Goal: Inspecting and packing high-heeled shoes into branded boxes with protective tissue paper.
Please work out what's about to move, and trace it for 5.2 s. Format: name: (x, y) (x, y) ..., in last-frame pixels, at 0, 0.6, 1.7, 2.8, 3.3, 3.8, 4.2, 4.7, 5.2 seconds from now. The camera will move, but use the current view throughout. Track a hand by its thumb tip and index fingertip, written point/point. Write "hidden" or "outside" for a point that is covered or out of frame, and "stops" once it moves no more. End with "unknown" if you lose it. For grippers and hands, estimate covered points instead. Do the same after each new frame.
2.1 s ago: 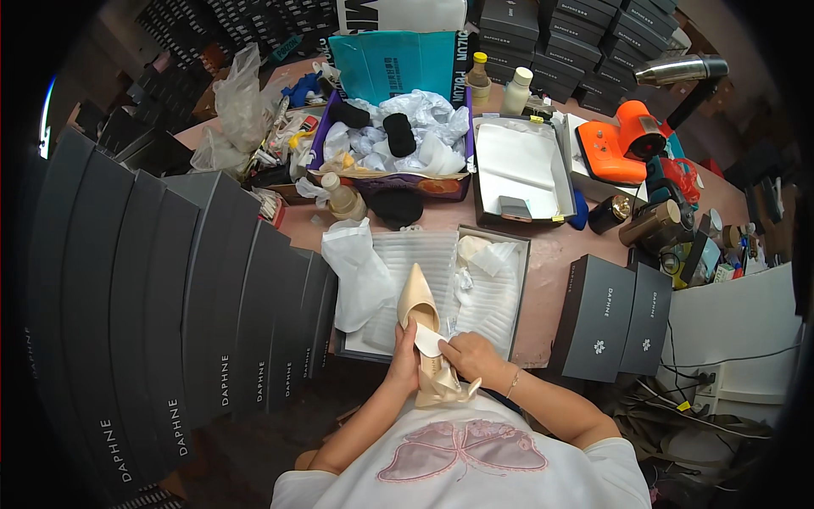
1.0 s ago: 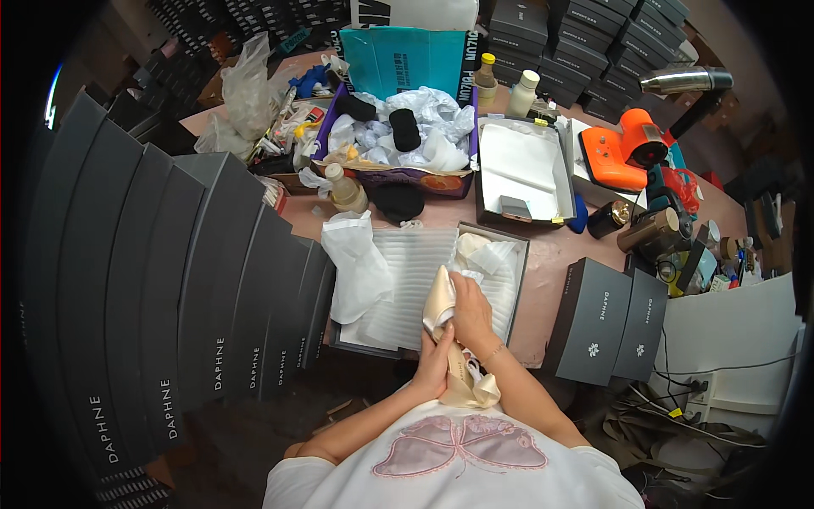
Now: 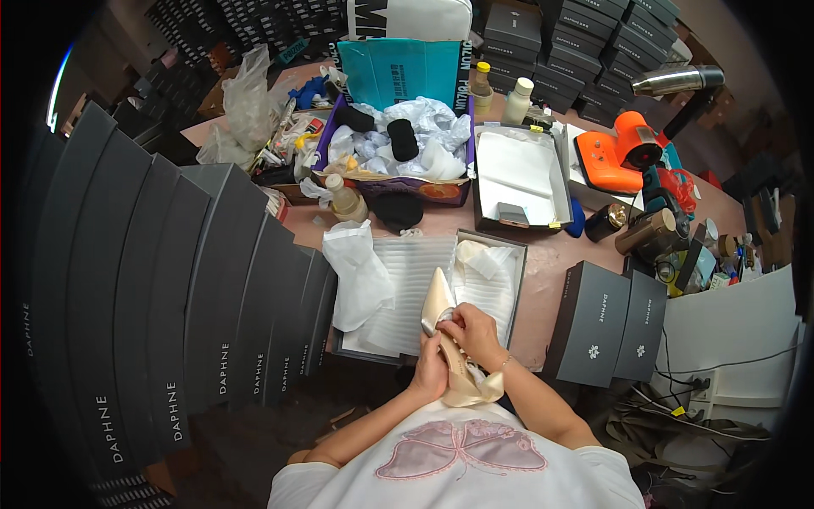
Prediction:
cream satin high-heeled shoe: (448, 338) (383, 270) (386, 286) stops
cream satin high-heeled shoe: hidden hidden (491, 280) (425, 287) (466, 284) (501, 298) (567, 255) (449, 328) (443, 336)
white shoe dust bag: (486, 282) (486, 282) (481, 284) (429, 297) (455, 286) (483, 243) (483, 280) (487, 260) (487, 260)
ribbed white foam sheet: (410, 280) (442, 284) (513, 287) stops
left hand: (433, 331)/(442, 325) (403, 296)/(389, 272) (442, 295)/(451, 290) (410, 294)/(417, 287) (377, 244)/(405, 244) (398, 169)/(418, 174) (495, 313)/(486, 318) (448, 336)/(459, 325) (446, 341)/(426, 312)
right hand: (440, 329)/(453, 313) (495, 328)/(497, 304) (508, 261)/(512, 230) (460, 348)/(469, 318) (478, 351)/(487, 317) (531, 356)/(527, 331) (554, 322)/(568, 298) (477, 319)/(469, 298) (448, 334)/(448, 317)

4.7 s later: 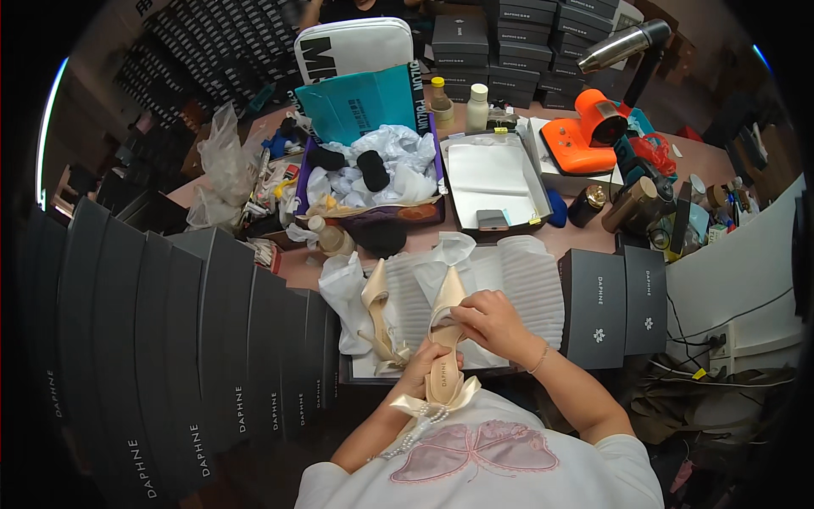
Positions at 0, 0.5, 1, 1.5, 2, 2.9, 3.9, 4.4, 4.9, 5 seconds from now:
cream satin high-heeled shoe: (445, 341) (442, 349) (445, 355) (446, 352) (422, 351) (425, 349) (423, 364) (432, 368) (434, 367) (440, 357)
white toe-shaped insert: hidden hidden hidden hidden (415, 332) hidden (481, 321) stops
crumpled tissue stuffing: hidden (431, 333) (442, 337) (443, 335) (476, 285) (470, 296) stops
left hand: (447, 349)/(456, 336) (445, 354)/(422, 330) (449, 362)/(425, 335) (449, 360)/(419, 330) (409, 352)/(423, 342) (394, 338)/(418, 332) (392, 305)/(397, 297) (407, 313)/(417, 304) (404, 316)/(415, 308) (407, 337)/(429, 329)
right hand: (469, 327)/(457, 310) (447, 347)/(443, 331) (437, 353)/(444, 326) (444, 349)/(445, 327) (469, 309)/(468, 296) (466, 329)/(467, 319) (394, 363)/(400, 352) (412, 389)/(405, 351) (406, 366)/(414, 355) (412, 358)/(423, 342)

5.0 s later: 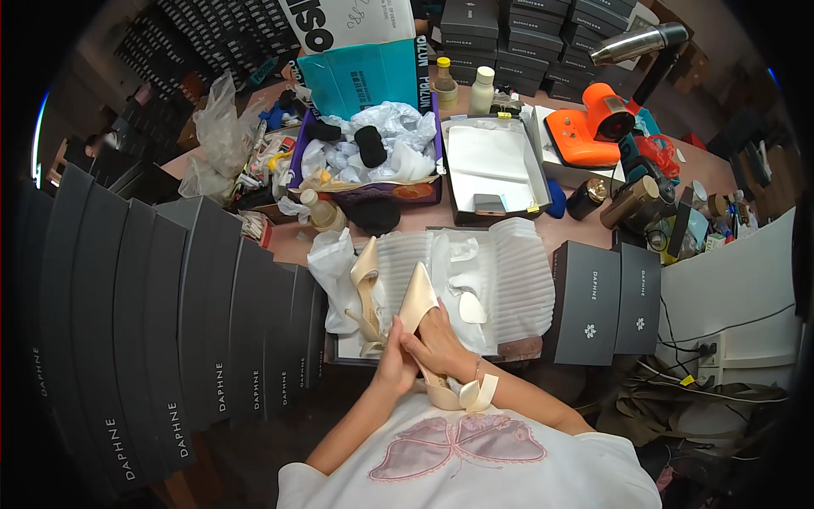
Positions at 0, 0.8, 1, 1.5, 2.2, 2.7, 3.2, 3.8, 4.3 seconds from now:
cream satin high-heeled shoe: (366, 295) (366, 295) (366, 295) (366, 295) (366, 295) (366, 295) (366, 295) (364, 289) (396, 308)
cream satin high-heeled shoe: (427, 341) (425, 335) (428, 339) (439, 340) (438, 352) (433, 339) (471, 321) (444, 311) (460, 281)
white toe-shaped insert: (472, 308) (482, 302) (435, 336) hidden hidden hidden hidden hidden hidden
crumpled tissue stuffing: (463, 280) (463, 280) (463, 280) (463, 280) (440, 303) (423, 321) (469, 287) (446, 289) hidden
left hand: (395, 318)/(418, 311) (397, 318)/(426, 318) (421, 328)/(426, 320) (431, 328)/(434, 320) (422, 333)/(442, 337) (408, 323)/(431, 325) (426, 310)/(436, 310) (365, 307)/(374, 298) (407, 330)/(411, 315)
right hand: (399, 340)/(411, 325) (479, 299)/(474, 281) (447, 345)/(437, 334) (432, 334)/(433, 324) (427, 311)/(416, 289) (433, 334)/(434, 322) (463, 294)/(466, 261) (454, 322)/(438, 308) (460, 318)/(456, 316)

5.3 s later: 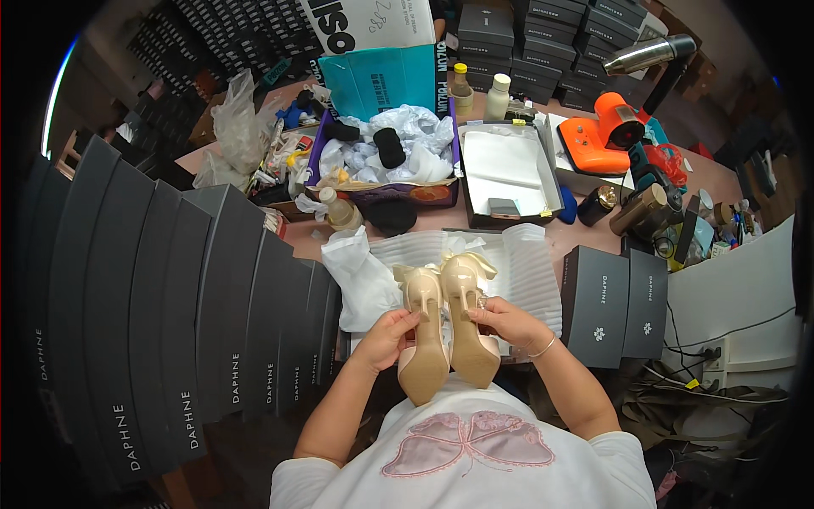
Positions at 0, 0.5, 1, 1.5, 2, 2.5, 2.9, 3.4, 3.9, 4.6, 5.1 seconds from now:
cream satin high-heeled shoe: (424, 331) (391, 287) stops
cream satin high-heeled shoe: (468, 318) (419, 309) (416, 315) (421, 320) (419, 280) (436, 291) (426, 306) (434, 307) (477, 312) (479, 301) (540, 342)
white shoe dust bag: (474, 269) (474, 269) (474, 269) (474, 269) (474, 269) (474, 269) (474, 269) (474, 269) (474, 269) (472, 286) (471, 293)
left hand: (416, 310)/(429, 313) (442, 312)/(440, 294) (443, 323)/(440, 313) (441, 321)/(444, 320) (412, 309)/(429, 268) (421, 315)/(438, 276) (373, 274)/(416, 265) (400, 285)/(432, 279) (463, 332)/(485, 307) (486, 285)/(489, 278) (467, 272)/(462, 248)
right hand: (468, 313)/(464, 327) (452, 329)/(448, 319) (461, 339)/(470, 332) (463, 344)/(478, 333) (432, 367)/(433, 330) (429, 374)/(431, 345) (467, 357)/(474, 307) (466, 364)/(453, 332) (503, 349)/(492, 308) (495, 387)/(517, 327) (527, 384)/(535, 337)

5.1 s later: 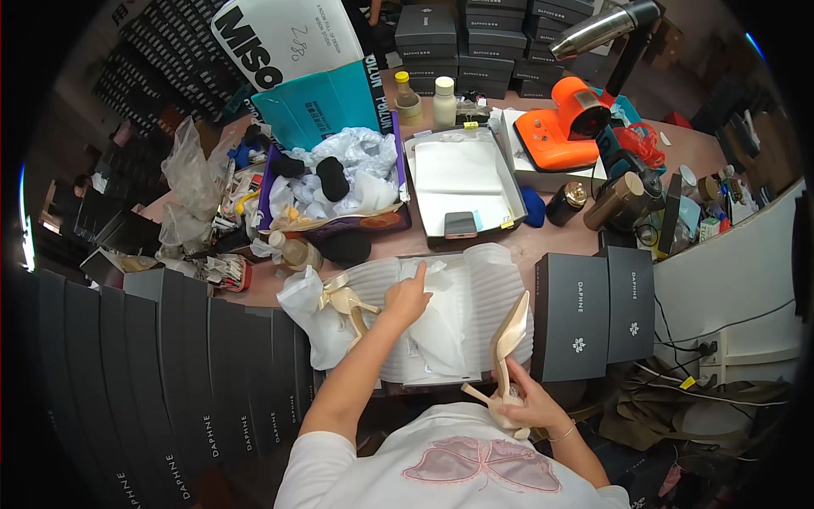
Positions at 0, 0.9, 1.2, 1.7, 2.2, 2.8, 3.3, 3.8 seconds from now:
cream satin high-heeled shoe: (350, 309) (350, 309) (350, 309) (350, 309) (350, 309) (350, 309) (350, 309) (355, 338)
cream satin high-heeled shoe: (509, 366) (452, 410) (463, 406) (462, 401) (449, 356) (457, 341) (431, 320) (431, 320)
white shoe dust bag: (435, 318) (429, 300) (409, 331) (423, 362) (433, 350) (460, 332) (431, 320) (431, 320)
left hand: (427, 297)/(419, 272) (395, 340)/(390, 336) (371, 346)/(372, 335) (426, 445)/(445, 435) (439, 460)/(461, 450) (445, 402)/(416, 369) (378, 385)/(387, 387) (370, 383)/(389, 381)
right hand: (497, 413)/(503, 360) (484, 490)/(447, 411) (483, 460)/(455, 403) (478, 418)/(453, 394) (429, 379)/(437, 349) (451, 366)/(446, 342) (387, 332)/(386, 307) (361, 323)/(361, 307)

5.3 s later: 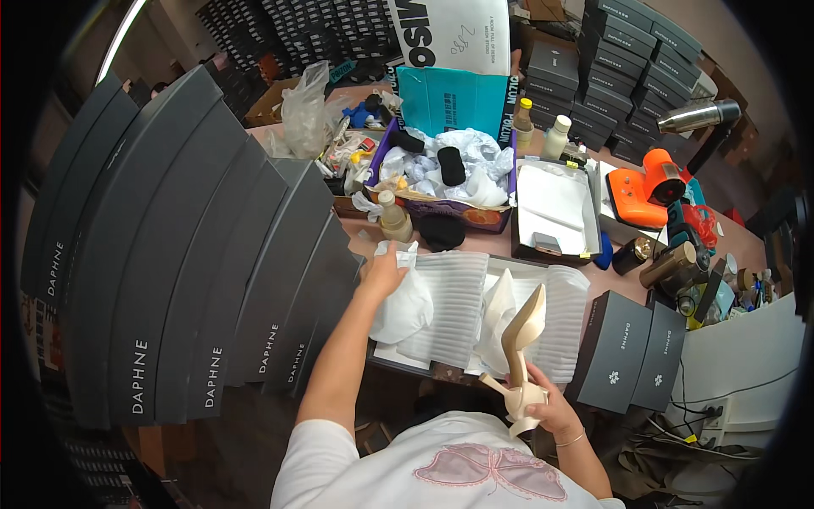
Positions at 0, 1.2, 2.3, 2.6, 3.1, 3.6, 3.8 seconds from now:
cream satin high-heeled shoe: (519, 356) (492, 379) (631, 341) (627, 344) (620, 348) (628, 347) (627, 350)
white shoe dust bag: (401, 295) (449, 318) (629, 344) (622, 346) (622, 346) (635, 344) (634, 348)
ribbed white foam sheet: (490, 312) (490, 312) (487, 310) (472, 300) (475, 317) (522, 321) (522, 320)
left hand: (402, 271)/(391, 247) (453, 348)/(454, 342) (443, 348)/(447, 349) (462, 340)/(468, 338) (470, 374)/(476, 355) (513, 351)/(518, 321) (510, 345)/(514, 326)
right hand: (528, 409)/(519, 362) (510, 389)/(476, 364) (598, 365)/(599, 353) (500, 339)/(514, 314) (495, 354)/(506, 328) (602, 391)/(622, 361) (614, 368)/(618, 354)

